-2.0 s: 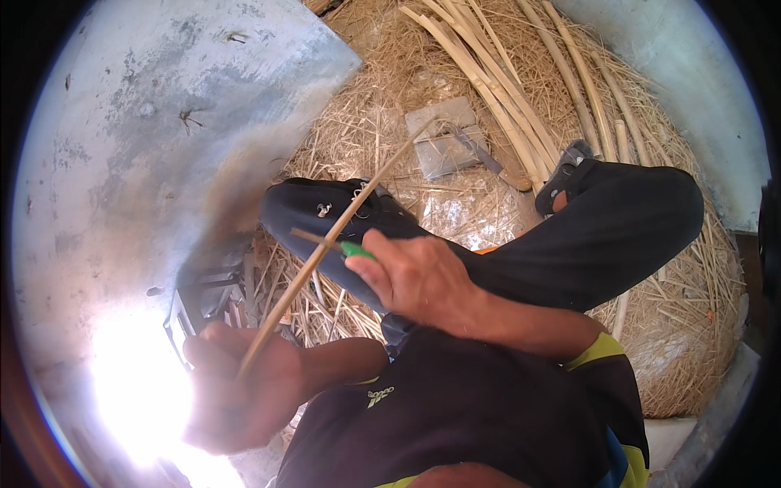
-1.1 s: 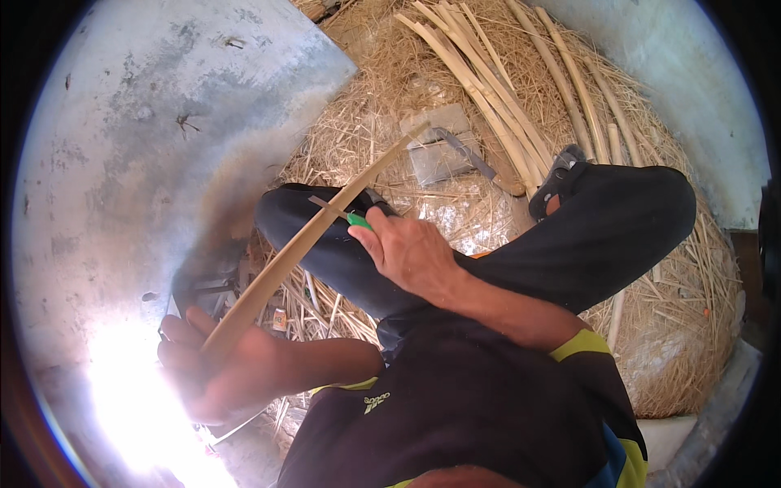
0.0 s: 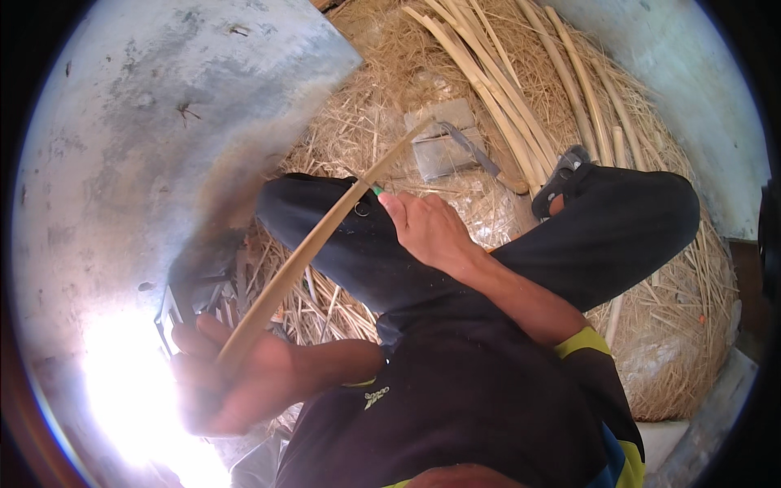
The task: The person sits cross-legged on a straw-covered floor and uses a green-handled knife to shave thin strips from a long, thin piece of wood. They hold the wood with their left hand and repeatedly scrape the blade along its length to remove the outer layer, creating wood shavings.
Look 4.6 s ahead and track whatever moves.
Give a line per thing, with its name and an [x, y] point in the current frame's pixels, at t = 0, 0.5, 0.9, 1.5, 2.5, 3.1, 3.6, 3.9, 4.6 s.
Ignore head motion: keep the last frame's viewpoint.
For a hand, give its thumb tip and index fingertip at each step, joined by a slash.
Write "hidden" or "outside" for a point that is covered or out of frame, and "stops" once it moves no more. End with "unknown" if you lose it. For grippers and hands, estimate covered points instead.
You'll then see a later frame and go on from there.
long thin bamboo strip: [322, 232] [326, 232] [325, 223] [330, 226] [328, 197] [314, 185] [307, 194] [290, 240] [308, 277]
green-handled knife: [376, 189] [354, 210] [397, 170] [423, 142] [427, 126] [477, 124] [394, 101] [311, 254] [323, 288]
left hand: [161, 402]/[220, 401] [177, 417]/[228, 405] [156, 387]/[210, 395] [166, 405]/[214, 401] [134, 372]/[172, 385] [121, 313]/[140, 311] [125, 345]/[166, 332] [145, 389]/[198, 380] [176, 443]/[240, 412]
right hand: [387, 196]/[404, 216] [368, 218]/[386, 235] [405, 167]/[421, 193] [427, 145]/[442, 159] [429, 126]/[442, 134] [471, 122]/[479, 132] [399, 103]/[410, 122] [329, 269]/[343, 269] [341, 304]/[368, 292]

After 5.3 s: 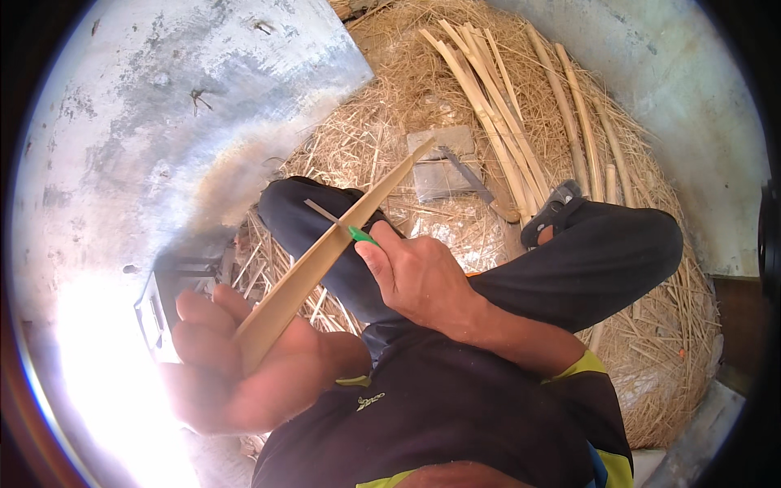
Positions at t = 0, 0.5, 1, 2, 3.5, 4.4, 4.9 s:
long thin bamboo strip: [333, 242] [332, 228] [343, 232] [312, 225] [351, 214] [343, 210] [307, 238]
green-handled knife: [354, 232] [378, 194] [410, 173] [485, 159] [410, 196] [433, 183] [396, 189]
left hand: [154, 389]/[226, 384] [141, 369]/[205, 371] [157, 378]/[217, 377] [132, 334]/[180, 345] [181, 370]/[224, 370] [157, 371]/[200, 365] [151, 383]/[207, 346]
right hand: [373, 236]/[388, 237] [383, 216]/[397, 213] [414, 179]/[425, 184] [479, 167]/[486, 171] [414, 211]/[425, 207] [436, 194]/[444, 193] [410, 212]/[409, 209]

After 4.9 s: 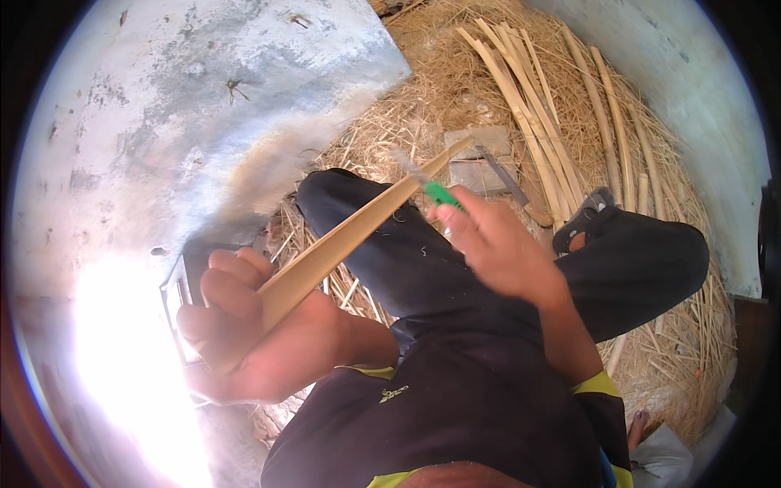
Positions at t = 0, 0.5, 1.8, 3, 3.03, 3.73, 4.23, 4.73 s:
long thin bamboo strip: [345, 237] [344, 267] [316, 313] [373, 242] [369, 242] [385, 256] [336, 289] [344, 268]
green-handled knife: [432, 190] [327, 309] [334, 314] [377, 219] [361, 226] [376, 261] [411, 228] [401, 233]
left hand: [179, 372]/[239, 338] [206, 378]/[258, 355] [222, 379]/[166, 271] [212, 352]/[181, 268] [207, 355]/[175, 268] [236, 365]/[268, 342] [234, 385]/[281, 361] [240, 372]/[270, 360]
right hand: [445, 214]/[443, 211] [372, 329]/[383, 312] [361, 345]/[381, 332] [397, 250]/[402, 223] [392, 256]/[394, 224] [399, 274]/[410, 261] [418, 254]/[427, 246] [416, 244]/[423, 234]

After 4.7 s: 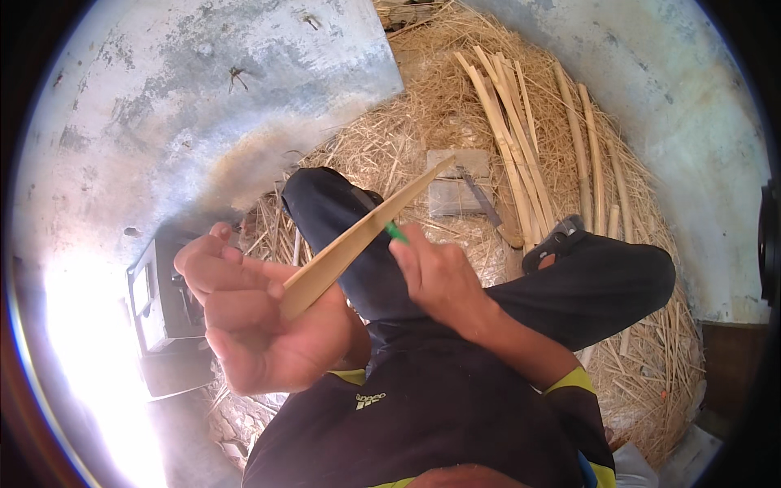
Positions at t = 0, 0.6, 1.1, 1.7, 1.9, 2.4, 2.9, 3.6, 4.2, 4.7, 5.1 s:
long thin bamboo strip: [362, 232] [368, 228] [383, 221] [365, 232] [377, 236] [344, 240] [324, 241] [359, 251] [404, 240] [385, 227] [361, 237]
green-handled knife: [392, 229] [404, 207] [442, 192] [351, 271] [367, 253] [343, 266] [346, 227] [333, 266] [372, 240] [355, 245] [350, 238]
left hand: [242, 325]/[271, 320] [241, 303]/[267, 291] [233, 323]/[273, 307] [217, 335]/[279, 291] [238, 359]/[294, 308] [193, 318]/[169, 250] [183, 278]/[195, 197] [206, 295]/[204, 165] [249, 296]/[193, 108] [207, 286]/[213, 153] [234, 276]/[234, 106]
right hand: [405, 241]/[411, 233] [416, 216]/[421, 214] [439, 205]/[446, 202] [378, 301]/[389, 284] [376, 293]/[400, 281] [361, 301]/[386, 294] [364, 251]/[389, 245] [357, 323]/[382, 308] [394, 290]/[404, 278] [382, 283]/[396, 264] [366, 282]/[384, 266]

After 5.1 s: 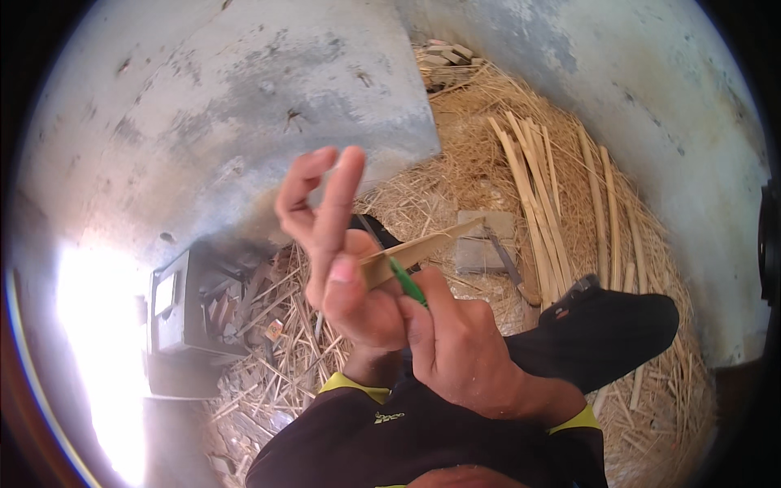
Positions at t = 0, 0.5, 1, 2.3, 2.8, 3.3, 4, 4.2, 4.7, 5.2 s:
long thin bamboo strip: [415, 250] [385, 256] [394, 255] [423, 266] [416, 252] [404, 251] [412, 258] [419, 264] [423, 260] [406, 253]
green-handled knife: [395, 265] [408, 258] [405, 256] [429, 283] [442, 259] [429, 243] [414, 283] [414, 294] [420, 281] [430, 253]
left hand: [328, 262]/[337, 154] [298, 266]/[318, 170] [302, 268]/[335, 174] [294, 352]/[354, 353] [264, 323]/[310, 333] [248, 319]/[290, 330] [282, 335]/[323, 351] [311, 346]/[342, 357] [298, 338]/[333, 354] [263, 322]/[297, 339]
right hand: [404, 299]/[419, 289] [413, 282]/[429, 278] [417, 276]/[422, 261] [440, 296]/[450, 296] [436, 278]/[446, 276] [437, 254]/[443, 253] [429, 293]/[434, 302] [430, 299]/[437, 317] [438, 282]/[442, 300] [438, 259]/[438, 277]

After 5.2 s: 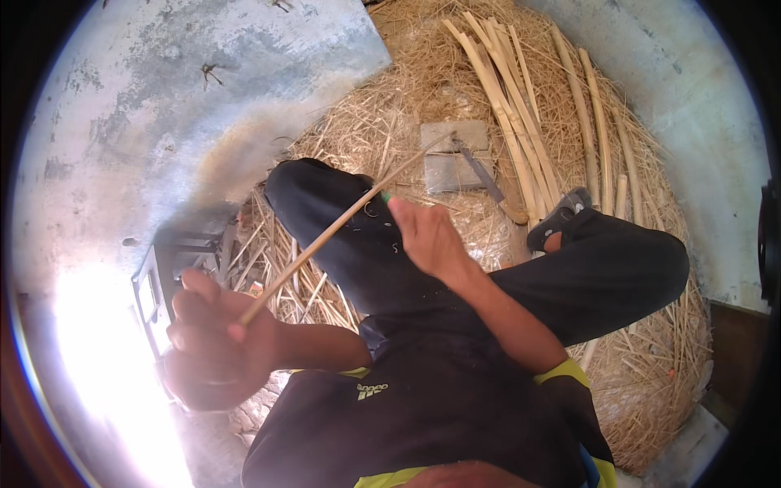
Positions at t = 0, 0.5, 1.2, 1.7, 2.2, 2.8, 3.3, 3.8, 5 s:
long thin bamboo strip: [338, 223] [333, 223] [303, 225] [308, 229] [320, 229] [323, 211] [336, 220] [347, 205] [351, 227]
green-handled knife: [384, 195] [395, 184] [424, 168] [345, 216] [355, 207] [372, 176] [402, 170] [495, 177] [363, 236]
left hand: [184, 379]/[230, 377] [173, 372]/[218, 374] [157, 342]/[190, 344] [163, 351]/[205, 351] [157, 360]/[205, 360] [157, 354]/[202, 358] [162, 359]/[204, 361] [153, 354]/[197, 357] [192, 405]/[229, 388]
right hand: [395, 204]/[400, 221] [407, 186]/[416, 212] [429, 176]/[436, 198] [361, 230]/[381, 241] [372, 208]/[387, 225] [384, 183]/[402, 205] [406, 173]/[426, 199] [476, 175]/[483, 183] [383, 239]/[397, 254]

